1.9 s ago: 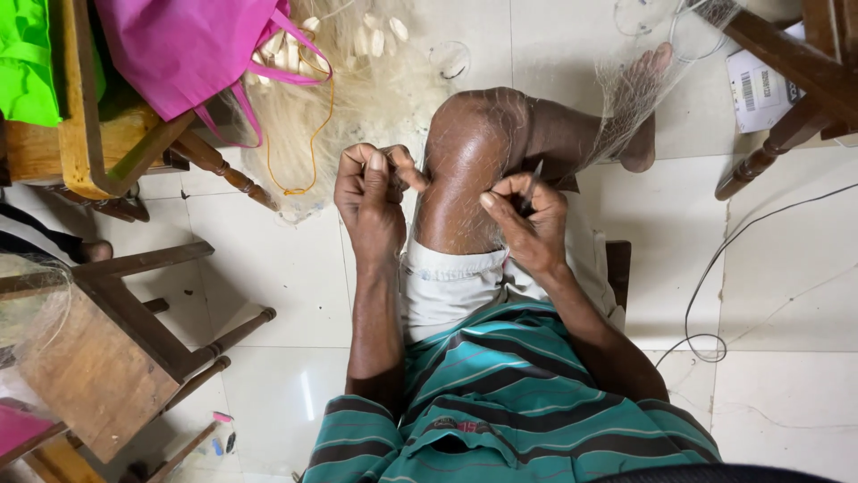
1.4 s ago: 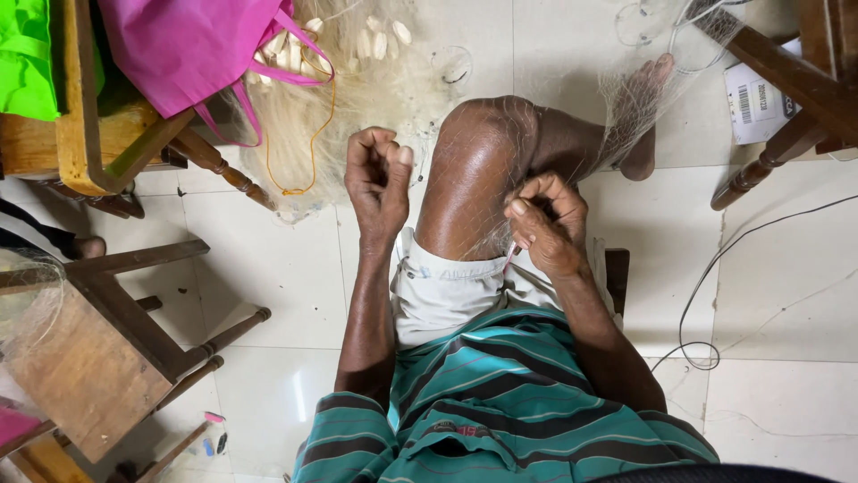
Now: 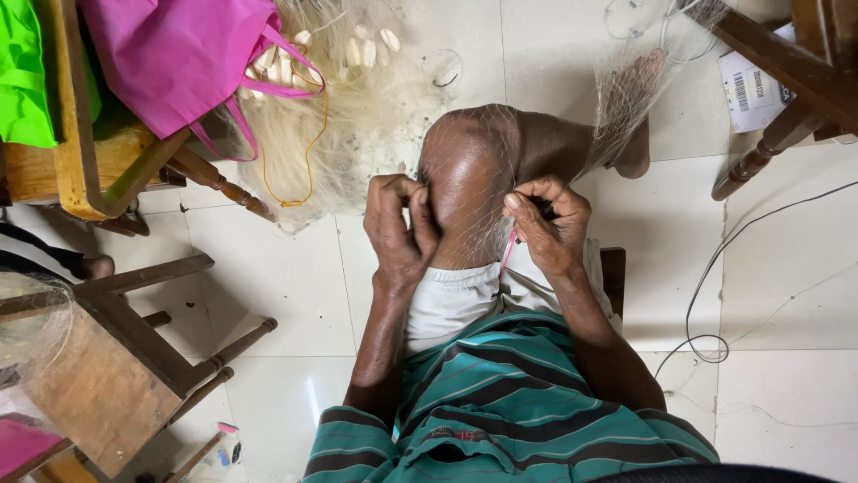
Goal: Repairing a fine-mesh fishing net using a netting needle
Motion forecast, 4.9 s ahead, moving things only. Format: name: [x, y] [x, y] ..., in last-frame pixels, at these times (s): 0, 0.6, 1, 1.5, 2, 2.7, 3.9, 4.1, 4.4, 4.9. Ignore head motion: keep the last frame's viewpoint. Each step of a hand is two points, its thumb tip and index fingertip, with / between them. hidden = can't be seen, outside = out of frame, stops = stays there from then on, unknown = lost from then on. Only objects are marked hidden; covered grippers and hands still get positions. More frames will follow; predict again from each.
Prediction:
fine-mesh fishing net: [530, 154] [499, 158] [491, 155] [491, 157] [489, 155] [486, 159] [495, 157] [499, 158] stops
small dark knife: hidden hidden hidden hidden hidden [506, 266] [499, 264] [501, 260] [502, 257] [506, 244]
left hand: [419, 189]/[422, 193] [367, 180]/[371, 181] [432, 201]/[426, 185] [447, 202]/[451, 181] [439, 215]/[444, 216] [446, 245]/[445, 244] [439, 230]/[440, 233] [442, 231]/[444, 237] [424, 225]/[432, 229] [432, 212]/[439, 201]
right hand: [511, 194]/[515, 192] [489, 207]/[494, 204] [500, 214]/[503, 212] [506, 212]/[506, 216] [498, 222]/[503, 225] [503, 220]/[495, 207] [507, 219]/[503, 213] [509, 218]/[508, 213] [506, 215]/[508, 209] [497, 215]/[501, 213]

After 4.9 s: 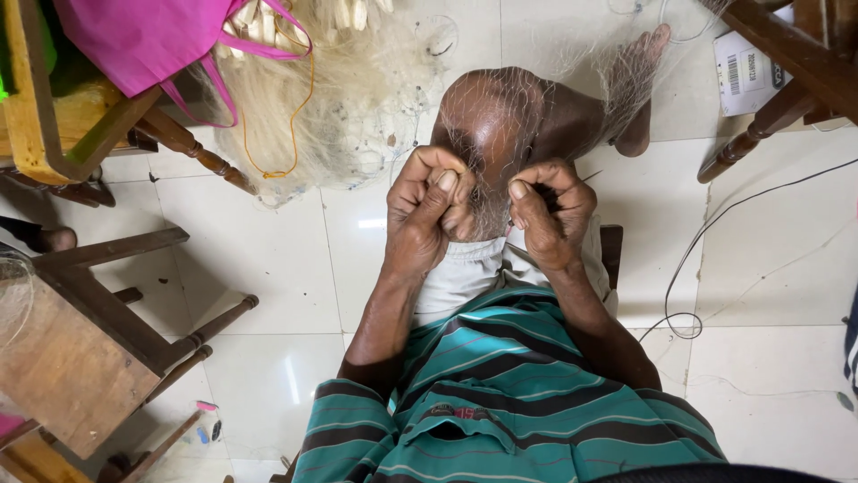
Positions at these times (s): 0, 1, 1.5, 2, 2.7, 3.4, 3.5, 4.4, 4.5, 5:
fine-mesh fishing net: [526, 114] [516, 110] [506, 111] [506, 116] [518, 112] stops
pink netting needle: [511, 225] [512, 216] [526, 176] stops
small dark knife: [522, 215] [539, 181] [513, 193] [513, 186] [504, 195] [501, 195] [503, 196] [501, 197] [502, 198] [500, 205]
left hand: [453, 177]/[460, 165] [475, 193]/[475, 193] [468, 193]/[470, 194] [463, 195]/[471, 198] [478, 194]/[486, 199] [514, 223]/[509, 210] [510, 220]/[506, 210] [502, 219]/[501, 213] stops
right hand: [514, 184]/[517, 182] [551, 193]/[522, 207] [512, 204]/[506, 225] [513, 193]/[507, 213] [512, 195]/[513, 229] [511, 191]/[510, 227] [515, 193]/[512, 228] [509, 194]/[517, 230] [509, 195]/[516, 231] [506, 205]/[522, 241]

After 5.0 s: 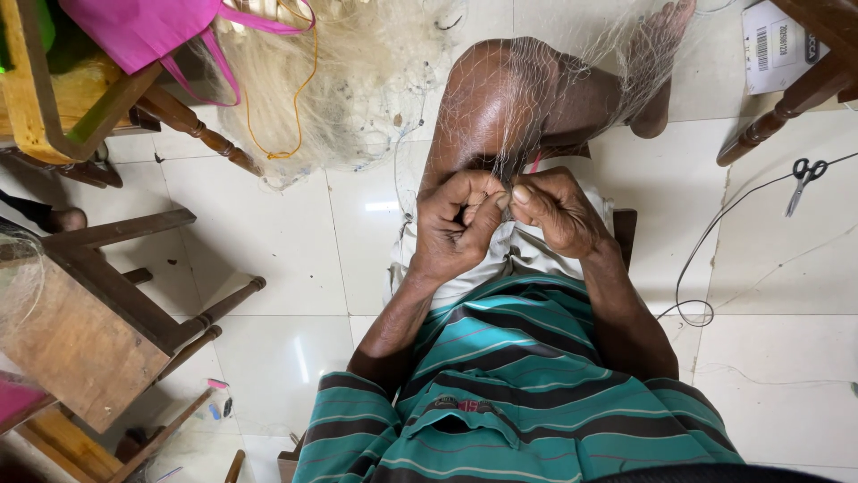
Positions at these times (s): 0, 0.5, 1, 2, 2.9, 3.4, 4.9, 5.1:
fine-mesh fishing net: [534, 89] [530, 92] [528, 93] [516, 99] [529, 96] [538, 96] [540, 110] [544, 110]
pink netting needle: [535, 164] [535, 164] hidden hidden [524, 187] [527, 186] [525, 202] [529, 201]
small dark knife: [508, 186] [519, 216] [530, 246] hidden [525, 240] [531, 240] [537, 244] [537, 245]
left hand: [511, 198]/[509, 198] [482, 189]/[495, 183] [467, 187]/[478, 182] [470, 192]/[474, 190] [491, 185]/[498, 179] [499, 188]/[503, 185] [449, 167]/[455, 168] [451, 154]/[455, 158]
right hand: [514, 187]/[530, 225] [548, 182]/[532, 215] [514, 184]/[511, 171] [504, 197]/[503, 193] [520, 194]/[523, 191] [528, 193]/[529, 195] [548, 164]/[556, 173] [547, 163]/[553, 176]

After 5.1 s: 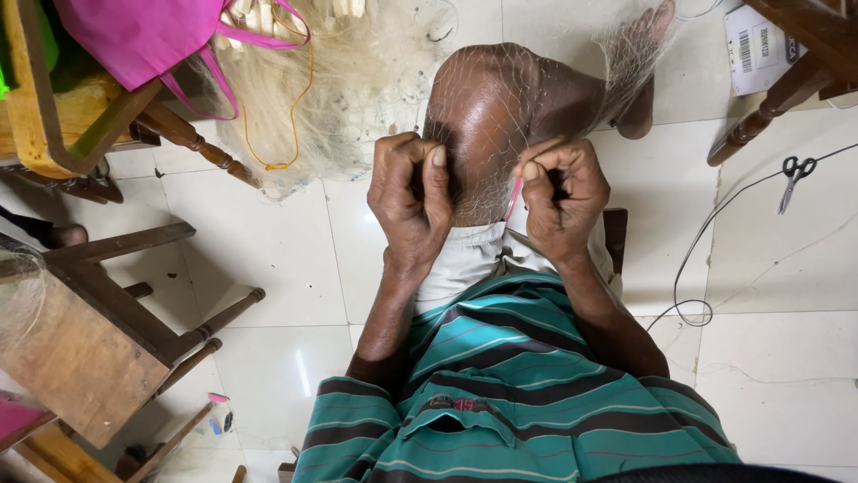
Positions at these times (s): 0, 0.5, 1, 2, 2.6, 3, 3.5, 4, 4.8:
fine-mesh fishing net: [523, 105] [545, 101] [553, 95] [548, 90] [549, 89] [550, 91] [543, 90] [532, 91] [532, 90]
pink netting needle: [515, 196] [517, 187] [521, 182] [517, 191] [519, 195] [516, 200] [521, 182] [517, 183] [523, 162]
small dark knife: [523, 237] [523, 239] [527, 238] [523, 236] [525, 236] [525, 234] [525, 233] [522, 235] [519, 179]
left hand: [435, 149]/[439, 153] [486, 160]/[484, 113] [497, 134]/[507, 108] [520, 164]/[524, 150] [518, 163]/[529, 163] [505, 177]/[523, 177] [503, 174]/[511, 187] [508, 185]/[508, 193] [515, 183]/[516, 194]
right hand: [529, 157]/[536, 170] [545, 171]/[547, 179] [546, 178]/[551, 185] [526, 183]/[528, 189] [526, 189]/[525, 192] [525, 189]/[527, 192] [530, 191]/[529, 196] [529, 199]/[525, 199] [523, 188]/[511, 221]

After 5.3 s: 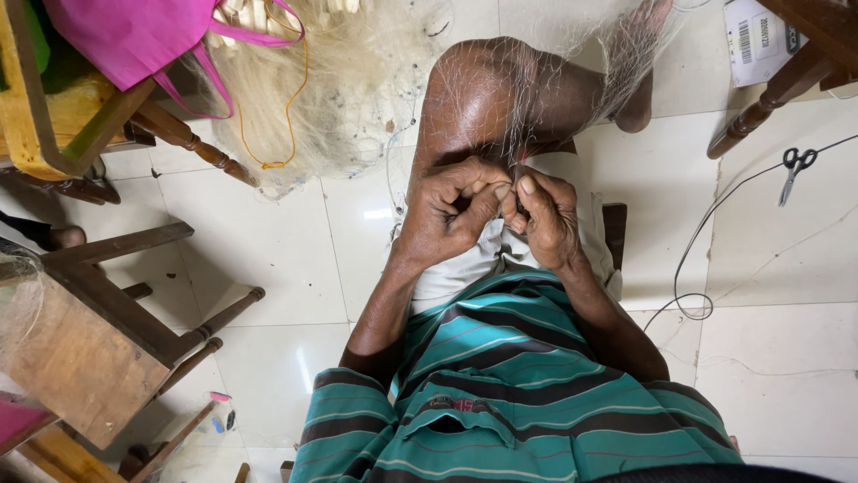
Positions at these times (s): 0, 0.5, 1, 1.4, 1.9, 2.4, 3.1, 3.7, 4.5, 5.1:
left hand: [525, 187]/[525, 202] [510, 185]/[513, 195] [509, 188]/[512, 199] [506, 189]/[512, 200] [514, 187]/[518, 199] [513, 189]/[517, 200] [514, 189]/[520, 201] [510, 213]/[516, 193] [517, 212]/[517, 196] [511, 198]/[517, 196]

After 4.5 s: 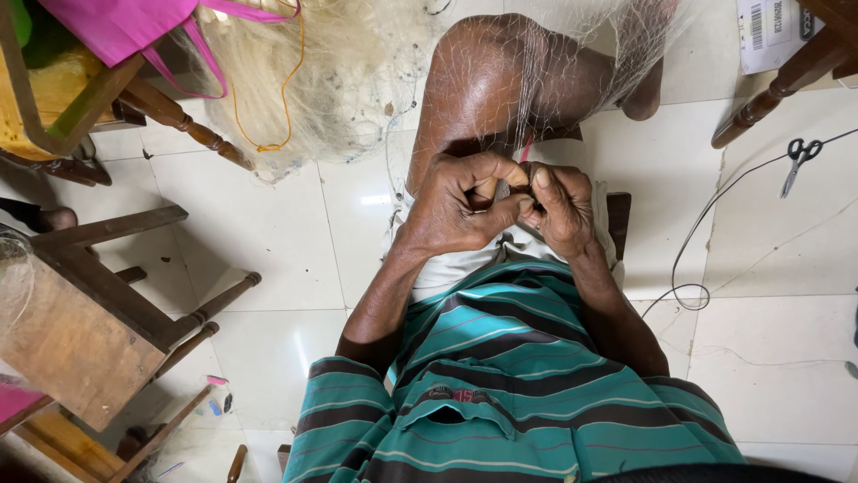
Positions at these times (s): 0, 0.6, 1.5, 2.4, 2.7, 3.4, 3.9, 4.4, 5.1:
fine-mesh fishing net: [536, 72] [537, 72] [526, 79] [496, 75] [492, 78] [495, 101] [494, 98] [499, 101] [512, 96]
pink netting needle: [526, 145] [524, 150] hidden hidden hidden [497, 185] [494, 192] [496, 186] [501, 182]
left hand: [523, 202]/[524, 185] [518, 187]/[524, 185] [490, 186]/[484, 147] [453, 167]/[440, 138] [450, 168]/[446, 172] [429, 167]/[426, 177] [428, 167]/[425, 176] [432, 177]/[429, 188] [463, 203]/[479, 194]
right hand: [540, 172]/[525, 203] [533, 175]/[523, 212] [508, 176]/[510, 161] [479, 150]/[496, 133] [473, 157]/[485, 156] [508, 156]/[526, 153] [493, 166]/[506, 140] [509, 164]/[506, 150] [515, 148]/[522, 143]

